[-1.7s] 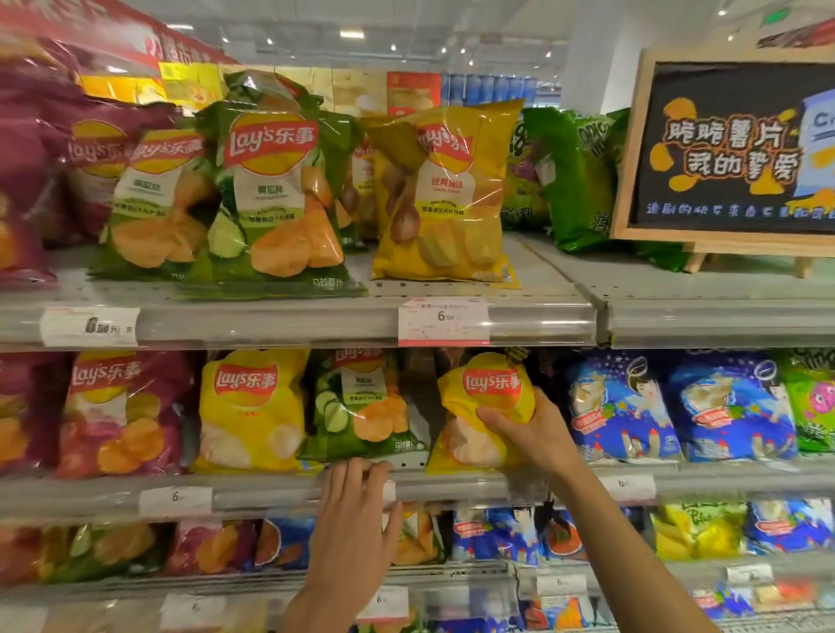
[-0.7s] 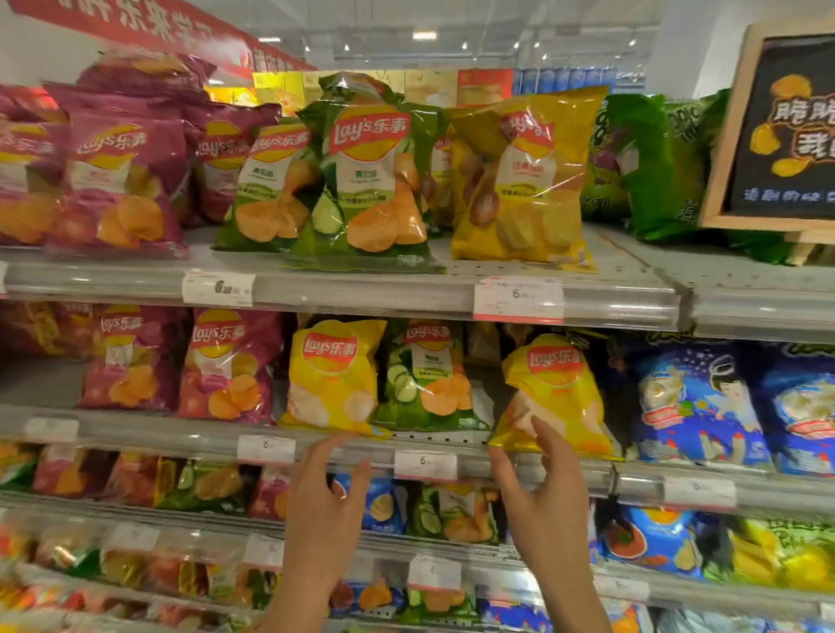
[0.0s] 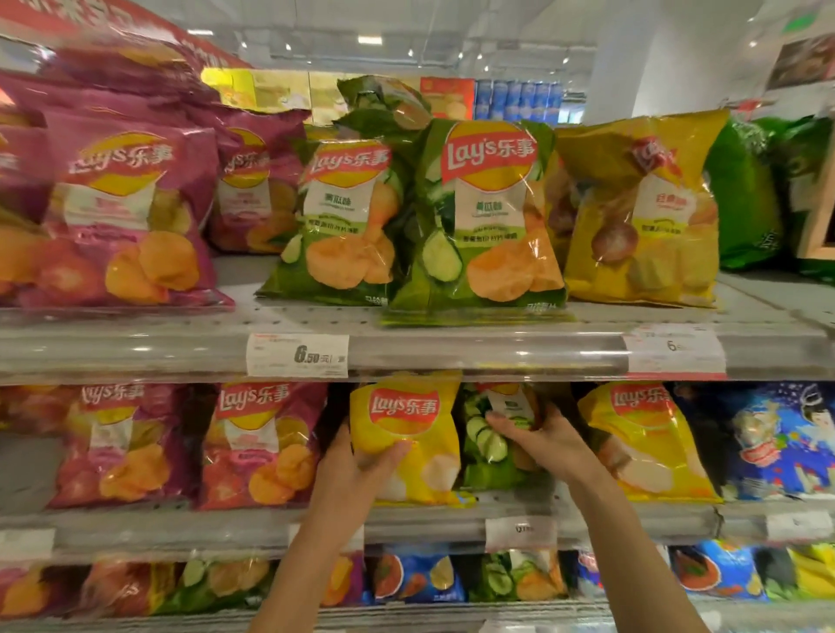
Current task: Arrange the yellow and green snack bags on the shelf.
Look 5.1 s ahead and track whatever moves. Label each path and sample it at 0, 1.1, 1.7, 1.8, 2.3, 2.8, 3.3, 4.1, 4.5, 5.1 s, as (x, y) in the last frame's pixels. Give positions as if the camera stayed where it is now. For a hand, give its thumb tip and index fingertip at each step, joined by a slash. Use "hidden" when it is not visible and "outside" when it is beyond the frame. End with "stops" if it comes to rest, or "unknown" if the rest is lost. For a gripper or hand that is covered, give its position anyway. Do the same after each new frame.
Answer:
yellow Lay's chip bag: (407, 439) (489, 436) (531, 436) (527, 436) (565, 433) stops
green cucumber Lay's chip bag: (502, 435) (621, 460) (654, 473) (640, 473) (472, 459) (414, 429) (413, 421) (447, 418) (471, 424) (471, 424)
left hand: (406, 447)/(387, 423) (500, 442)/(488, 423) (562, 463)/(526, 432) (540, 467)/(505, 435) (286, 538)/(270, 518) (266, 548)/(258, 524) (272, 543)/(262, 521) (153, 540)/(162, 518) (67, 474)/(44, 451) (133, 448)/(112, 411)
right hand: (485, 421)/(511, 401) (609, 479)/(648, 468) (662, 508)/(701, 485) (650, 513)/(680, 482) (430, 498)/(483, 465) (372, 446)/(423, 427) (365, 460)/(427, 427) (347, 461)/(397, 435) (233, 455)/(314, 416) (222, 444)/(312, 418)

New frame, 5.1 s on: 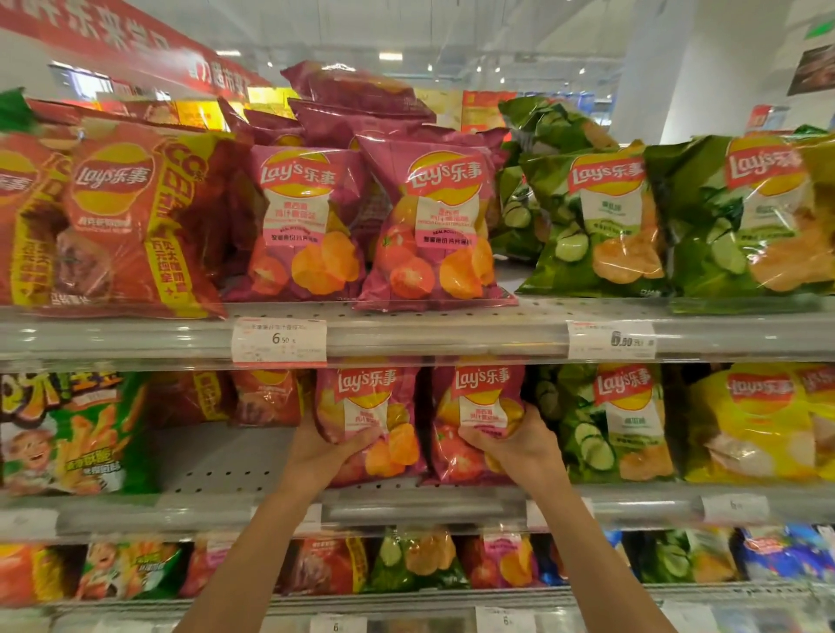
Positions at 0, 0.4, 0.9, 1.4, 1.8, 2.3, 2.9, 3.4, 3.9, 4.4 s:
pink tomato Lay's chip bag: (478, 423) (470, 420) (548, 445) (638, 478) (564, 472) (404, 436) (399, 419) (402, 411) (412, 406) (445, 419)
pink tomato Lay's chip bag: (368, 423) (356, 423) (403, 420) (494, 421) (457, 419) (517, 418) stops
left hand: (378, 433)/(339, 401) (366, 429)/(330, 401) (412, 432)/(371, 396) (508, 431)/(466, 400) (478, 452)/(459, 438) (272, 512)/(261, 506) (267, 509)/(255, 510) (259, 510)/(257, 499) (185, 517)/(197, 493) outside
right hand: (456, 428)/(508, 408) (457, 423)/(489, 409) (532, 475)/(567, 448) (631, 522)/(662, 484) (565, 520)/(592, 470) (357, 464)/(416, 437) (360, 437)/(410, 419) (357, 440)/(437, 404) (326, 466)/(378, 431) (126, 493)/(168, 462)

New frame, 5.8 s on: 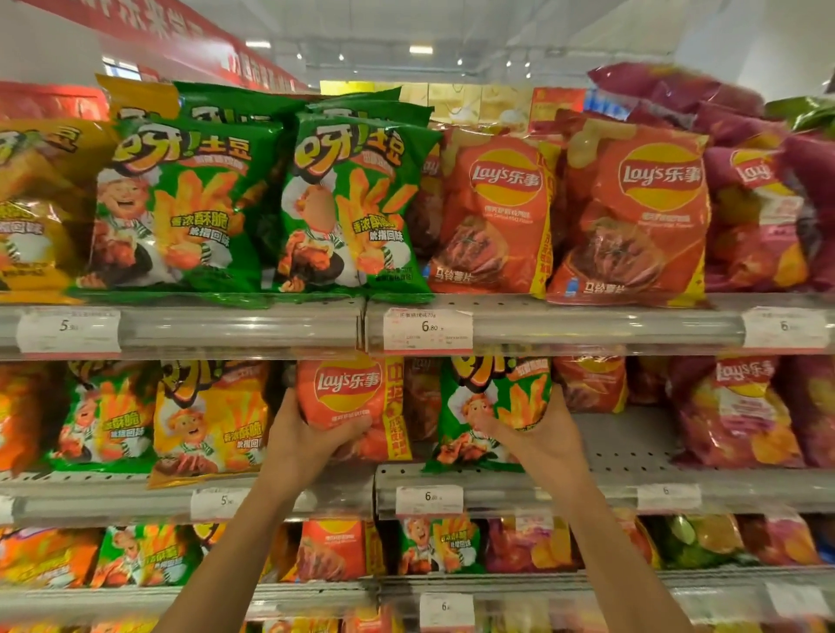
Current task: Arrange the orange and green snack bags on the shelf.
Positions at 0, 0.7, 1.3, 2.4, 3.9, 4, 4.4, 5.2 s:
red-orange Lay's chip bag: (352, 407) (498, 409) (475, 416) (498, 414) stops
green potato stick bag with chef: (493, 410) (652, 442) (615, 475) (270, 411) (152, 428) (97, 426) outside outside
left hand: (370, 424)/(325, 386) (521, 438)/(460, 394) (491, 465)/(444, 423) (205, 520)/(203, 485) (134, 516)/(140, 498) (80, 509)/(95, 490) (56, 447)/(48, 413) (88, 427)/(97, 421)
right hand: (477, 420)/(515, 388) (615, 469)/(650, 438) (570, 522)/(605, 468) (320, 415)/(377, 398) (315, 440)/(387, 419) (307, 449)/(379, 428) (202, 436)/(257, 410) (168, 422)/(208, 408)

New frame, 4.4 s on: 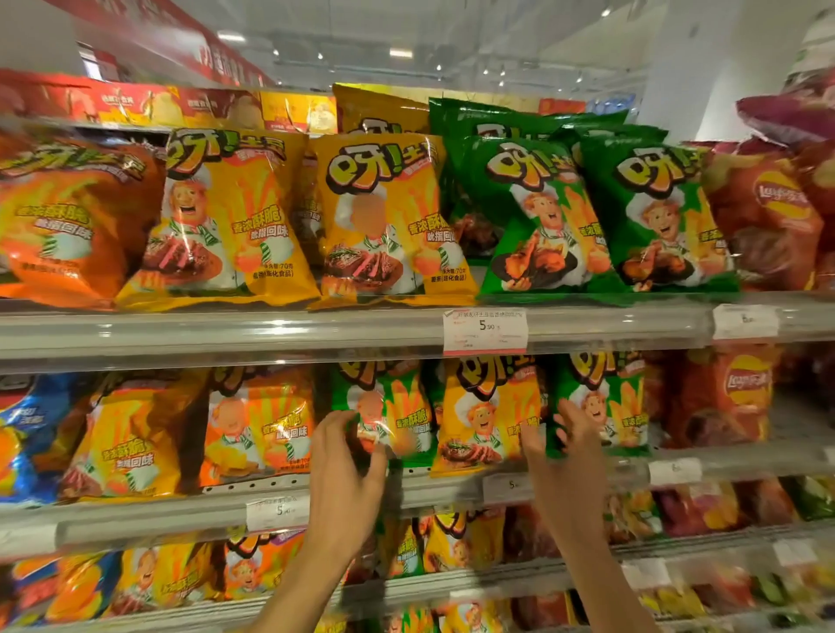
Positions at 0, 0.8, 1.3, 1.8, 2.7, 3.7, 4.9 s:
green potato stick bag with chef: (382, 411) (382, 417) (384, 416) (461, 410) (450, 400) (497, 412) (497, 412)
yellow potato stick bag with chef: (488, 414) (483, 414) (492, 415) (610, 451) (543, 487) (371, 415) (365, 417)
left hand: (379, 445)/(356, 415) (392, 425)/(368, 422) (395, 434)/(364, 406) (474, 427)/(436, 401) (464, 444)/(439, 431) (284, 536)/(261, 500) (281, 536)/(267, 488)
right hand: (522, 426)/(556, 401) (469, 416)/(483, 403) (479, 404)/(498, 403) (603, 471)/(613, 452) (543, 524)/(549, 479) (348, 404)/(397, 386) (349, 430)/(403, 410)

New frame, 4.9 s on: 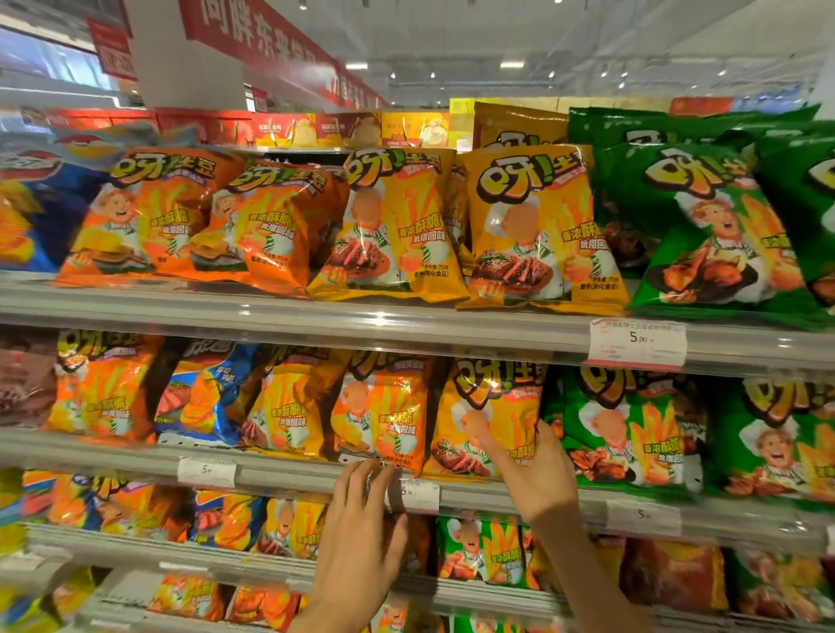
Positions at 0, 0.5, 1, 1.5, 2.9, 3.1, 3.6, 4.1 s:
orange potato stick bag with chef: (382, 410) (382, 410) (382, 410) (377, 408) (458, 468) (457, 473) (378, 453) (261, 413)
yellow potato stick bag with chef: (292, 402) (292, 402) (292, 402) (290, 405) (369, 410) (384, 409) (347, 407) (347, 407)
left hand: (407, 513)/(396, 467) (244, 435)/(249, 430) (256, 406)/(249, 386) (292, 389)/(294, 388) (389, 414)/(361, 391) (401, 411)/(375, 391) (319, 434)/(320, 424) (175, 492)/(179, 454)
right hand: (477, 426)/(523, 416) (421, 446)/(432, 428) (387, 426)/(431, 409) (352, 396)/(421, 391) (426, 490)/(477, 475) (426, 491)/(489, 470) (342, 483)/(407, 455) (220, 413)/(291, 414)

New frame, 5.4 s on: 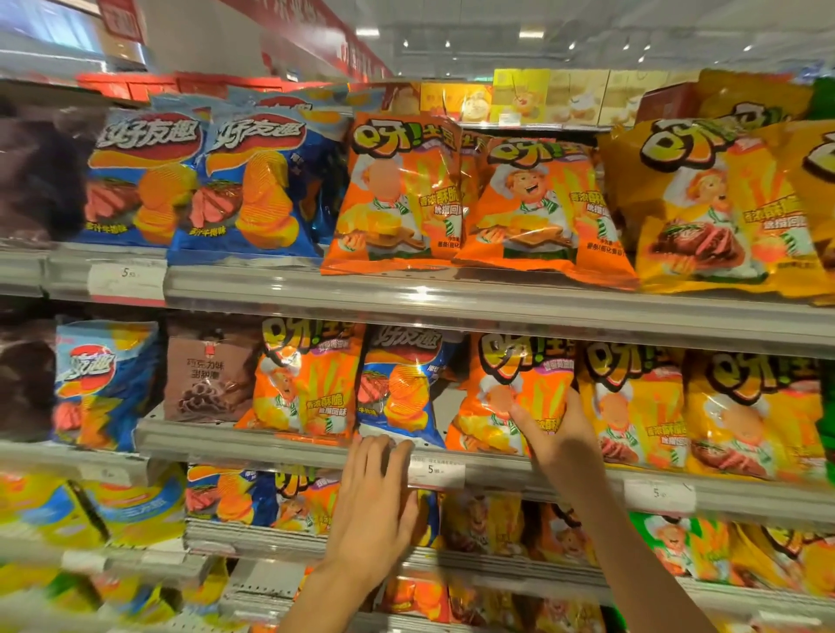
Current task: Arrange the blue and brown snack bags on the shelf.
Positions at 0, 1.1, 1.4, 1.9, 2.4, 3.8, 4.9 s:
orange potato stick bag with chef: (514, 395) (534, 399) stops
orange potato stick bag with chef: (305, 377) (311, 383) (309, 382) (307, 382) (317, 382) hidden (389, 388)
blue ridged chip bag: (402, 384) (399, 385) (391, 386) (392, 380) (398, 415) (378, 413) (294, 375)
left hand: (415, 491)/(411, 447) (301, 404)/(290, 374) (287, 399)/(269, 376) (290, 398)/(268, 377) (309, 392)/(280, 374) (252, 454)/(254, 428) (217, 465)/(215, 429)
right hand: (514, 405)/(545, 410) (364, 373)/(441, 368) (359, 379)/(425, 365) (378, 363)/(429, 378) (389, 438)/(403, 402) (353, 457)/(371, 429) (267, 400)/(306, 379)

